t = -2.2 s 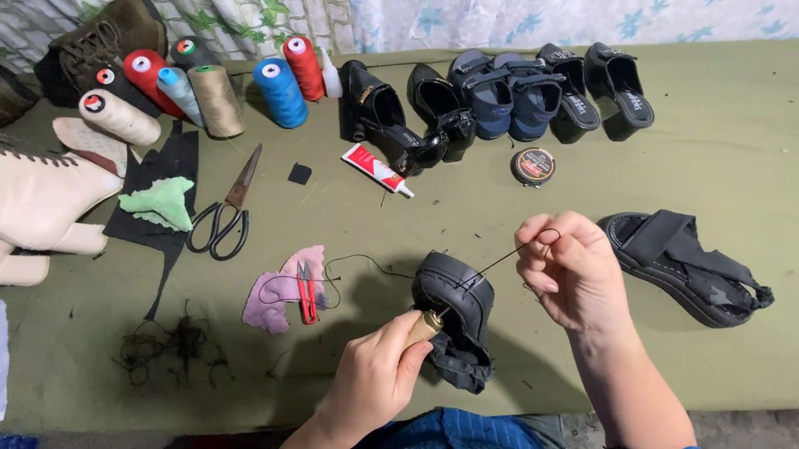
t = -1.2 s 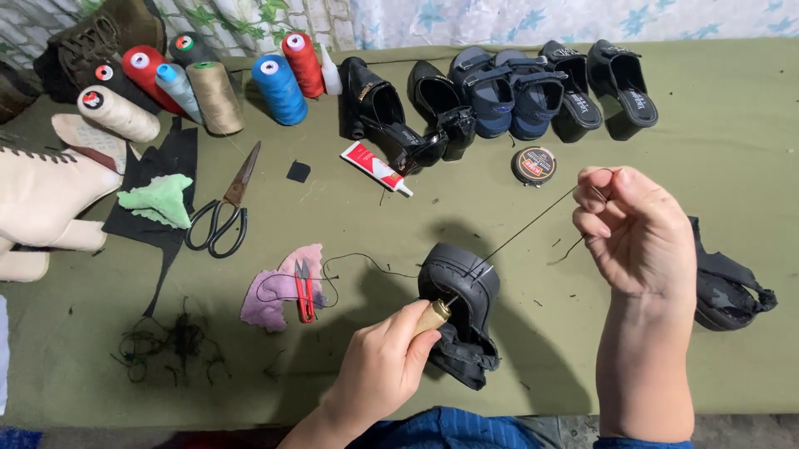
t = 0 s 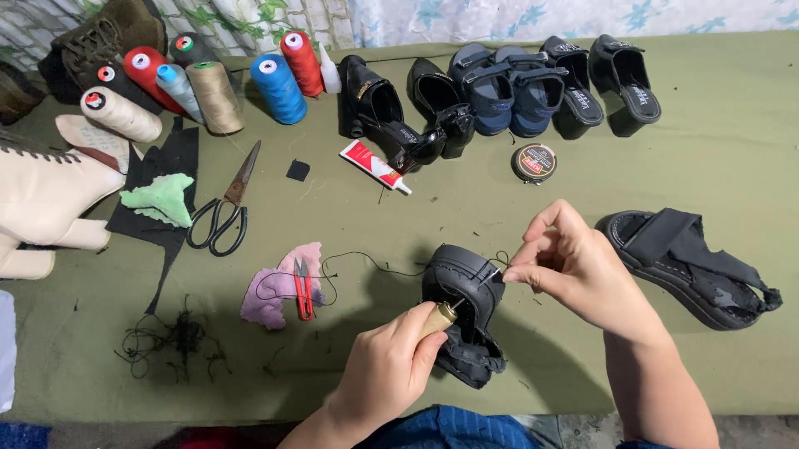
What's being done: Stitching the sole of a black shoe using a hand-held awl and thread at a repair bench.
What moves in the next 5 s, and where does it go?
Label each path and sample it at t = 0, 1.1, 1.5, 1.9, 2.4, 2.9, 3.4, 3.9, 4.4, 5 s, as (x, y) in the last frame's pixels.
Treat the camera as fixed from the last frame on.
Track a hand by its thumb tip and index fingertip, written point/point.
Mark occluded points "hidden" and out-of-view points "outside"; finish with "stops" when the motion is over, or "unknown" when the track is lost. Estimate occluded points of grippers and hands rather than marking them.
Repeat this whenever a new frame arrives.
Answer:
black platform sandal: (466, 314) (465, 316) (464, 316) (464, 317) (457, 304) (444, 266) (437, 250) (443, 249) (440, 253) (429, 258)
wooden-handled awl: (439, 317) (440, 320) (439, 320) (440, 319) (431, 308) (420, 272) (415, 257) (423, 254) (416, 265) (406, 277)
black stitching thread: (497, 261) (495, 268) (496, 269) (498, 269) (490, 257) (468, 213) (450, 201) (452, 203) (355, 252) (355, 252)
left hand: (437, 333)/(435, 310) (437, 338)/(434, 312) (437, 337)/(435, 313) (437, 338)/(434, 312) (431, 325)/(423, 299) (420, 291)/(411, 265) (418, 274)/(406, 248) (429, 272)/(413, 244) (409, 283)/(427, 276) (401, 298)/(400, 268)
right hand: (509, 272)/(535, 247) (501, 279)/(515, 255) (506, 279)/(514, 256) (510, 274)/(515, 250) (505, 260)/(509, 241) (490, 230)/(474, 226) (433, 254)/(458, 205) (442, 232)/(465, 206) (445, 235)/(466, 213) (436, 240)/(453, 212)

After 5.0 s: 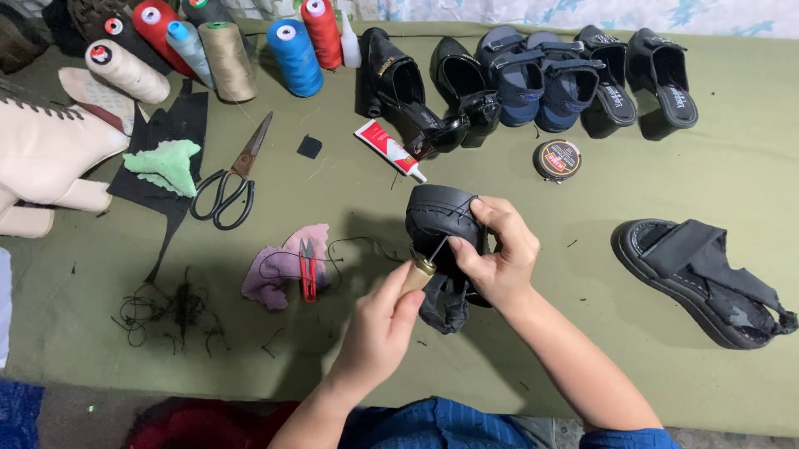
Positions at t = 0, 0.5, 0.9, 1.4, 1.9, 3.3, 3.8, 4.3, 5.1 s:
black platform sandal: (447, 254) (447, 250) (457, 235) (483, 235) (490, 255) (481, 282) (489, 277) (490, 295) (485, 324)
wooden-handled awl: (421, 272) (416, 273) (414, 278) (426, 282) (437, 274) (427, 287) (343, 364) (411, 309) (472, 259)
black stitching thread: (362, 239) (362, 239) (362, 239) (362, 239) (362, 239) (380, 242) (386, 296) (356, 283) (472, 248)
left hand: (415, 294)/(415, 262) (414, 294)/(409, 262) (415, 298)/(409, 264) (422, 303)/(420, 269) (433, 293)/(433, 261) (417, 294)/(425, 272) (342, 361)/(358, 359) (1, 432)/outside (473, 270)/(478, 248)
right hand: (456, 236)/(477, 208) (455, 230)/(478, 205) (470, 214)/(490, 189) (504, 216)/(526, 191) (516, 232)/(532, 206) (497, 251)/(506, 222) (505, 231)/(513, 211) (522, 262)/(568, 232) (546, 303)/(548, 291)

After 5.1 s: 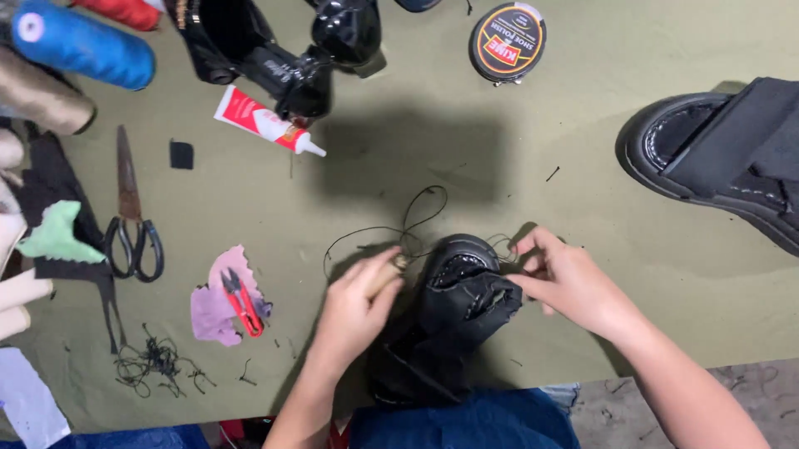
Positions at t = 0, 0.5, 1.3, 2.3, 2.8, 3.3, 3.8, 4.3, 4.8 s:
black platform sandal: (443, 318) (443, 318) (438, 319) (403, 321) (409, 323) (407, 312) (405, 307) stops
wooden-handled awl: (392, 267) (219, 285) (379, 270) (374, 288) (394, 304) (408, 334) (439, 351) (432, 339) (429, 341)
black stitching thread: (406, 231) (519, 271) (513, 255) (513, 255) (460, 265) (466, 259) (474, 257) (510, 262) (522, 260)
left hand: (396, 281)/(398, 248) (233, 304)/(224, 277) (389, 273)/(390, 266) (383, 292)/(381, 288) (404, 299)/(401, 308) (427, 325)/(409, 325) (447, 331)/(435, 328) (437, 319)/(428, 321) (438, 318)/(426, 322)
right hand: (513, 284)/(518, 260) (546, 290)/(554, 308) (482, 326)/(462, 331) (433, 364)/(418, 367) (471, 279)/(472, 271) (529, 248)/(522, 254) (557, 241)/(559, 257) (641, 244)/(639, 264) (659, 244)/(660, 264)

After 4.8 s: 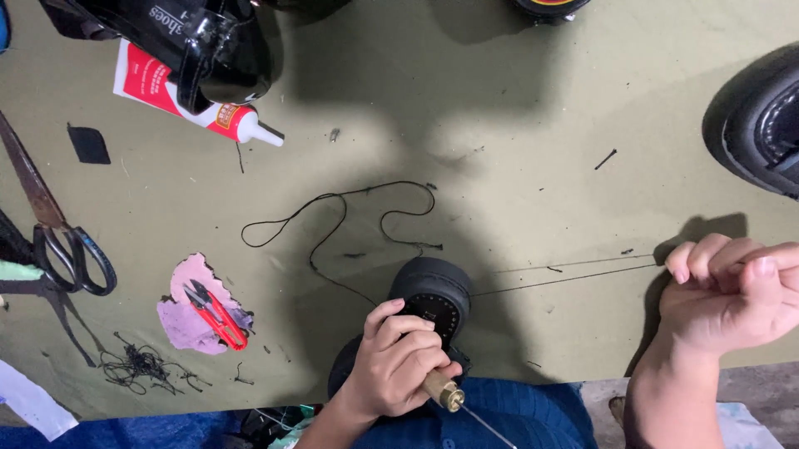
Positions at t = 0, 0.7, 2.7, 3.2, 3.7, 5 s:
black platform sandal: (416, 324) (413, 325) (364, 379) (365, 371) (350, 382) (379, 346)
wooden-handled awl: (447, 394) (438, 392) hidden hidden hidden (277, 349)
black stitching thread: (562, 279) (561, 279) (312, 229) stops
right hand: (756, 263)/(749, 284) (762, 250)/(750, 280) (405, 380)/(402, 353) (379, 380)/(358, 360) (377, 408)/(352, 393) (491, 338)/(483, 327)

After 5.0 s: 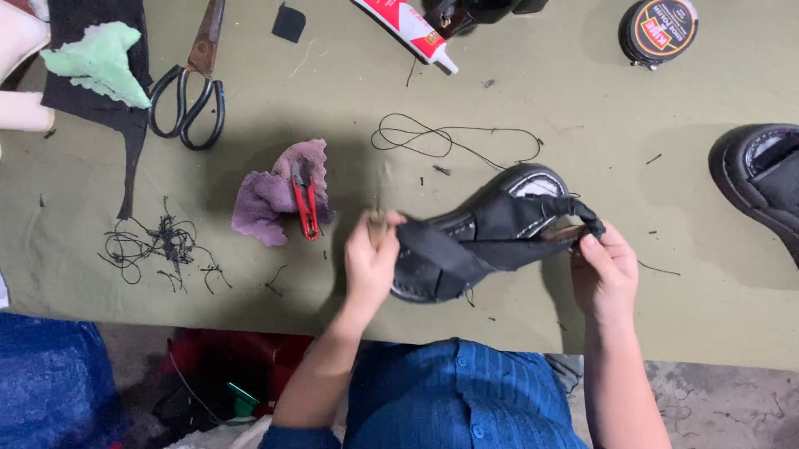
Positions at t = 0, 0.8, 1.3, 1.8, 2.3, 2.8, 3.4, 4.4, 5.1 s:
black platform sandal: (481, 234) (485, 211) (486, 210) (485, 217) (486, 220) (493, 215) (485, 269) (490, 251) (499, 236)
wooden-handled awl: (378, 224) (384, 162) (383, 166) (384, 162) (386, 162) (388, 208) (395, 291) (410, 216) (496, 201)
left hand: (393, 233)/(399, 226) (400, 180)/(403, 174) (400, 181)/(402, 177) (400, 181)/(401, 178) (401, 182)/(403, 178) (399, 221)/(403, 209) (406, 300)/(416, 294) (413, 230)/(413, 209) (490, 213)/(493, 177)
right hand: (583, 232)/(573, 228) (494, 267)/(499, 258) (468, 277)/(474, 292) (471, 285)/(486, 298) (471, 291)/(485, 302) (587, 238)/(604, 204) (463, 269)/(458, 251) (492, 266)/(490, 263) (502, 255)/(493, 259)

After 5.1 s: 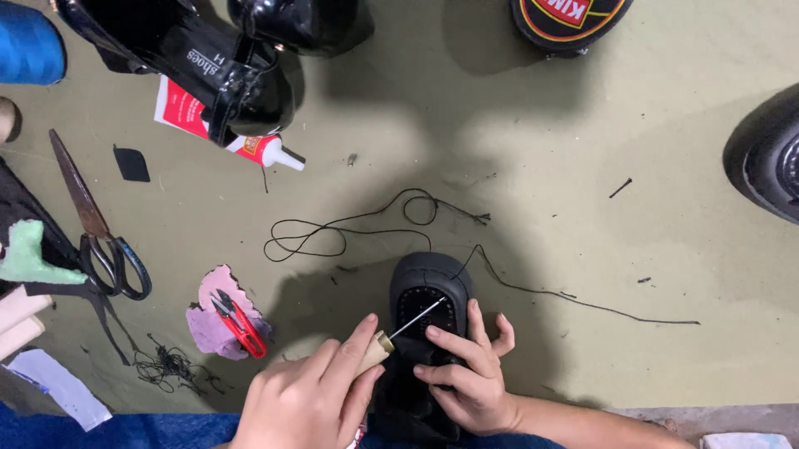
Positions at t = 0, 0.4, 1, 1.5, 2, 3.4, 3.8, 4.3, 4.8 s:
black platform sandal: (427, 337) (425, 336) (424, 334) (423, 332) (422, 332) outside outside outside outside
wooden-handled awl: (378, 348) (385, 348) (404, 346) (407, 339) (407, 335) outside outside outside outside
left hand: (375, 364)/(369, 316) (383, 366)/(373, 317) (408, 358)/(380, 315) (406, 354)/(381, 312) (405, 352)/(385, 307) outside outside outside outside
right hand: (429, 368)/(420, 375) (427, 367)/(419, 376) (425, 367)/(417, 376) (421, 365)/(418, 377) (423, 365)/(419, 377) outside/(392, 387) outside/(388, 406) outside/(398, 417) outside/(409, 423)

